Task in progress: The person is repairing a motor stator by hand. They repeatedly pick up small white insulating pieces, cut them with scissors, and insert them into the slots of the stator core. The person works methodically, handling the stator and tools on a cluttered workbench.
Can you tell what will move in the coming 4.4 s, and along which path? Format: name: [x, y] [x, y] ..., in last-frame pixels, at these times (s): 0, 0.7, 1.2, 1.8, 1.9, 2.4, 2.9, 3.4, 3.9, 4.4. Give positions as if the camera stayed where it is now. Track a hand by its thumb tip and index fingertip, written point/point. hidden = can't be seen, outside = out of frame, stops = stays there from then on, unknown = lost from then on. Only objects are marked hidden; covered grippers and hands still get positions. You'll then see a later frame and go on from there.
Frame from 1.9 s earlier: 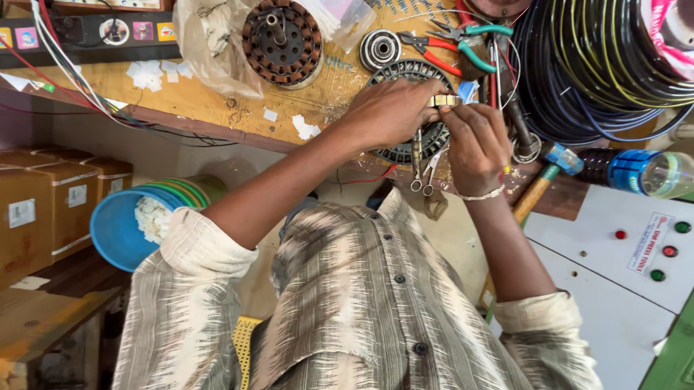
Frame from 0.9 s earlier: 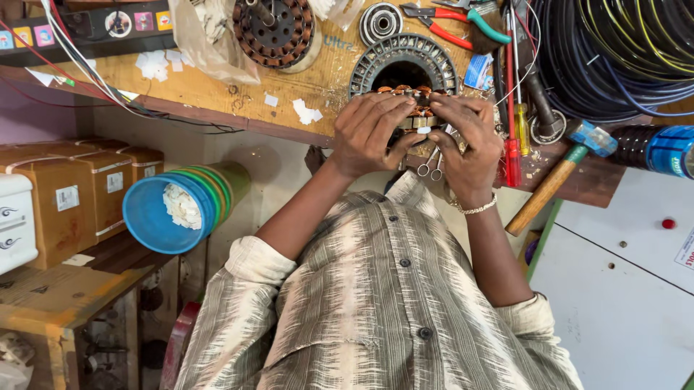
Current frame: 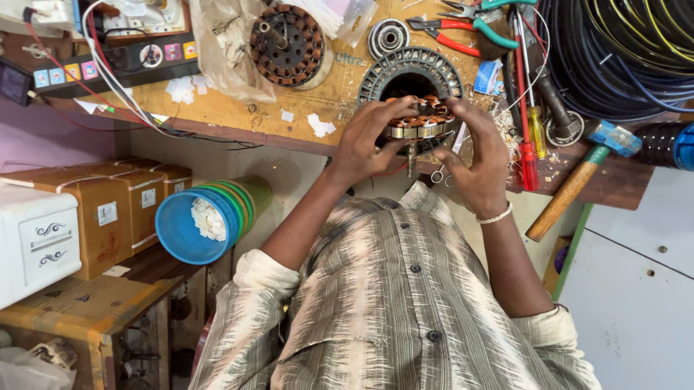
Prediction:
copper-wound stator with shaft: [418, 121] [432, 120] [428, 120] [407, 115] stops
steel scissors: [450, 157] [450, 157] [450, 157] [450, 157] [440, 162] [436, 183] [490, 190] [393, 194] [388, 185] [389, 186]
small white insulating piece: hidden hidden hidden hidden hidden [280, 138] [293, 130] [381, 150] [370, 144] [369, 138]
left hand: [409, 143]/[411, 107] [423, 136]/[447, 97] [404, 147]/[410, 113] [312, 155]/[301, 108] [305, 151]/[294, 113] [286, 132]/[277, 115] [295, 132]/[287, 122] [375, 142]/[379, 136] [365, 137]/[368, 131] [367, 127]/[370, 125]
right hand: [427, 147]/[450, 111] [447, 142]/[444, 131] [463, 145]/[459, 138] [436, 166]/[446, 161] [437, 172]/[446, 164] [423, 181]/[458, 153] [447, 207]/[449, 198] [382, 256]/[378, 216] [383, 248]/[376, 212] [385, 238]/[379, 213]

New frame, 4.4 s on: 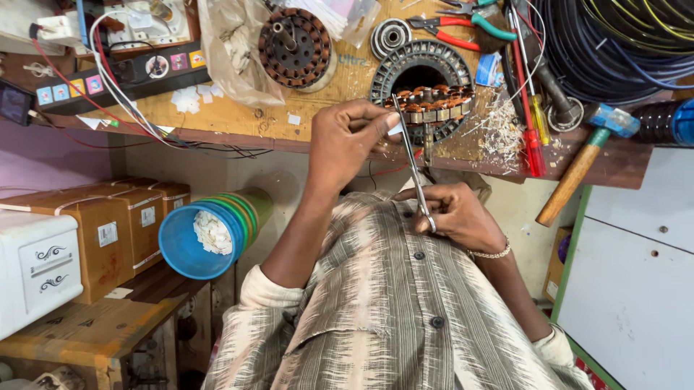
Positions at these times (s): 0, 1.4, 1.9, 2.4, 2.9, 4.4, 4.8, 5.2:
steel scissors: [414, 173] [507, 112] stops
small white insulating piece: [395, 127] [441, 185] [441, 182] [438, 164] [456, 160] [426, 163] [421, 174] [419, 177]
left hand: [392, 116]/[394, 115] [436, 186]/[436, 182] [434, 181]/[433, 179] [433, 165]/[434, 155] [452, 164]/[452, 153] [422, 164]/[416, 162] [421, 169]/[419, 160] [420, 174]/[421, 161]
right hand: [412, 226]/[402, 203] [445, 190]/[452, 180] [450, 184]/[459, 177] [446, 161]/[445, 156] [460, 152]/[465, 143] [429, 161]/[432, 154] [427, 177]/[430, 166] [427, 173]/[423, 170]

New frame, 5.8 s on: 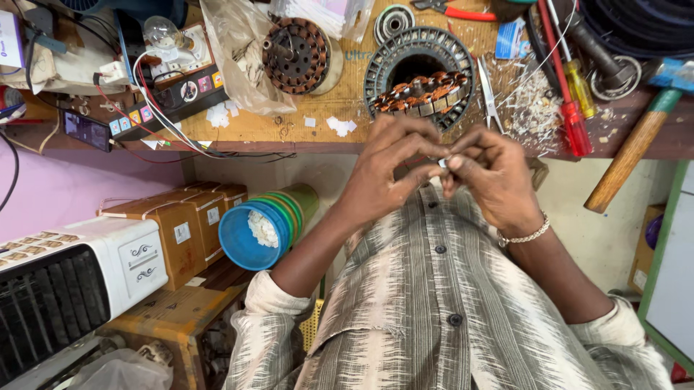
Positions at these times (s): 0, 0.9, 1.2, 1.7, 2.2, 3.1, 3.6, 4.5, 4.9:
copper-wound stator with shaft: [421, 96] [428, 70] [430, 67] [426, 63] [430, 68] [436, 61] [438, 101] [440, 100] [431, 99]
small white insulating piece: [442, 163] [450, 70] [448, 66] [432, 63] [442, 68] [437, 64] [454, 120] hidden hidden
left hand: [436, 179]/[436, 152] [442, 91]/[445, 24] [438, 83]/[445, 41] [436, 81]/[439, 35] [434, 78]/[443, 49] [439, 73]/[441, 41] [454, 134]/[437, 93] [456, 119]/[433, 98] [415, 139]/[389, 106]
right hand: [450, 155]/[451, 152] [460, 65]/[463, 62] [460, 67]/[461, 60] [449, 62]/[449, 59] [453, 71]/[457, 66] [453, 69]/[442, 62] [453, 125]/[458, 93] [451, 118]/[457, 93] [481, 129]/[488, 103]

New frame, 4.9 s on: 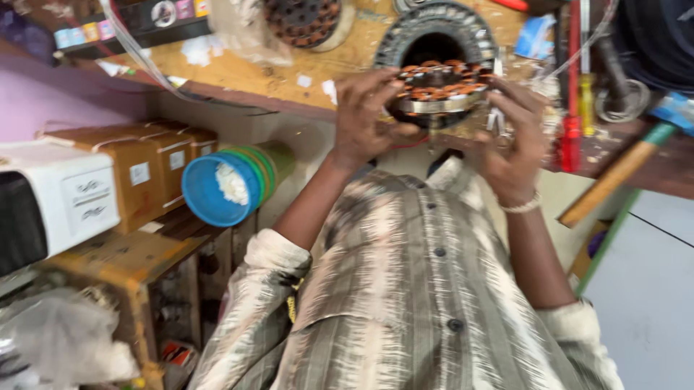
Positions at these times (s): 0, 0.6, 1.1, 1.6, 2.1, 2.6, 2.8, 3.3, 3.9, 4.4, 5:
copper-wound stator with shaft: [439, 91] [415, 85] stops
steel scissors: [496, 106] [496, 106] [471, 135] [498, 164] [420, 145] [406, 148] [406, 147] [467, 156] [487, 109] [479, 108] [479, 108]
small white insulating piece: hidden hidden [288, 103] [303, 82] [393, 93] [392, 97] [388, 96] [393, 95] [362, 104] [179, 112] outside
left hand: [412, 128]/[392, 87] [320, 119]/[321, 74] [288, 99]/[280, 82] [300, 83]/[302, 66] [379, 92]/[381, 82] [386, 93]/[390, 82] [382, 92]/[387, 83] [385, 93]/[392, 80] [348, 111]/[353, 103] [178, 116]/[170, 106] outside
right hand: [480, 133]/[495, 107] [492, 142]/[498, 127] [470, 153]/[506, 119] [468, 165]/[474, 154] [407, 208]/[408, 170] [404, 218]/[409, 195] [407, 215]/[405, 188] [447, 185]/[449, 168] [491, 143]/[489, 122] [351, 167]/[334, 142] [286, 115]/[293, 111]

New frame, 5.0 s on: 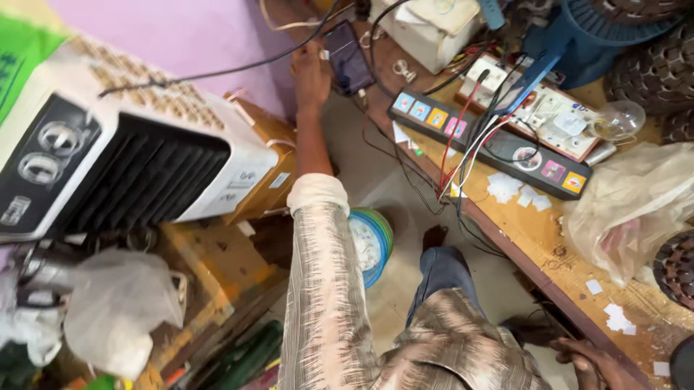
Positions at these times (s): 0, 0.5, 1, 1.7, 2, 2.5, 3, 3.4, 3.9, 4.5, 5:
small white insulating piece: [324, 54] [324, 53] outside outside outside outside outside outside outside outside outside
left hand: [328, 33]/[326, 18] [321, 28]/[313, 17] outside outside outside outside outside outside outside outside outside
right hand: [570, 339]/[559, 324] [580, 343]/[574, 322] outside outside outside outside outside outside outside outside outside

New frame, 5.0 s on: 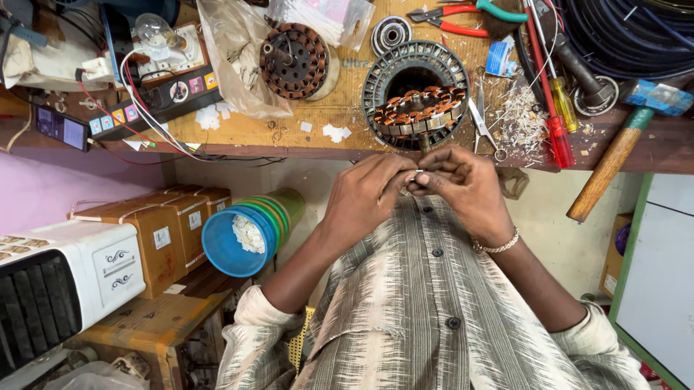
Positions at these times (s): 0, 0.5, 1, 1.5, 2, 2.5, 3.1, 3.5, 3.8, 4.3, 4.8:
copper-wound stator with shaft: [420, 113] [420, 113] [424, 112] [422, 94] [421, 83] [419, 82] [425, 81] [426, 81] [431, 81] [443, 85] [419, 122]
small white insulating piece: [419, 174] [424, 192] [471, 123] [449, 91] [441, 83] [434, 80] [433, 85] [429, 83] [429, 83] [432, 87] [436, 139]
left hand: [409, 177]/[408, 167] [410, 205]/[417, 185] [427, 135]/[424, 87] [429, 116]/[423, 42] [427, 100]/[435, 58] [430, 97]/[434, 60] [428, 91]/[435, 66] [433, 94]/[436, 63] [438, 95]/[438, 67] [446, 98]/[442, 75] [427, 151]/[430, 105]
right hand: [423, 176]/[422, 166] [427, 190]/[428, 190] [475, 119]/[484, 120] [453, 85]/[458, 88] [452, 80]/[451, 72] [444, 82]/[446, 80] [442, 85]/[448, 82] [441, 90]/[440, 85] [441, 90]/[437, 86] [443, 88]/[433, 83] [434, 144]/[440, 116]

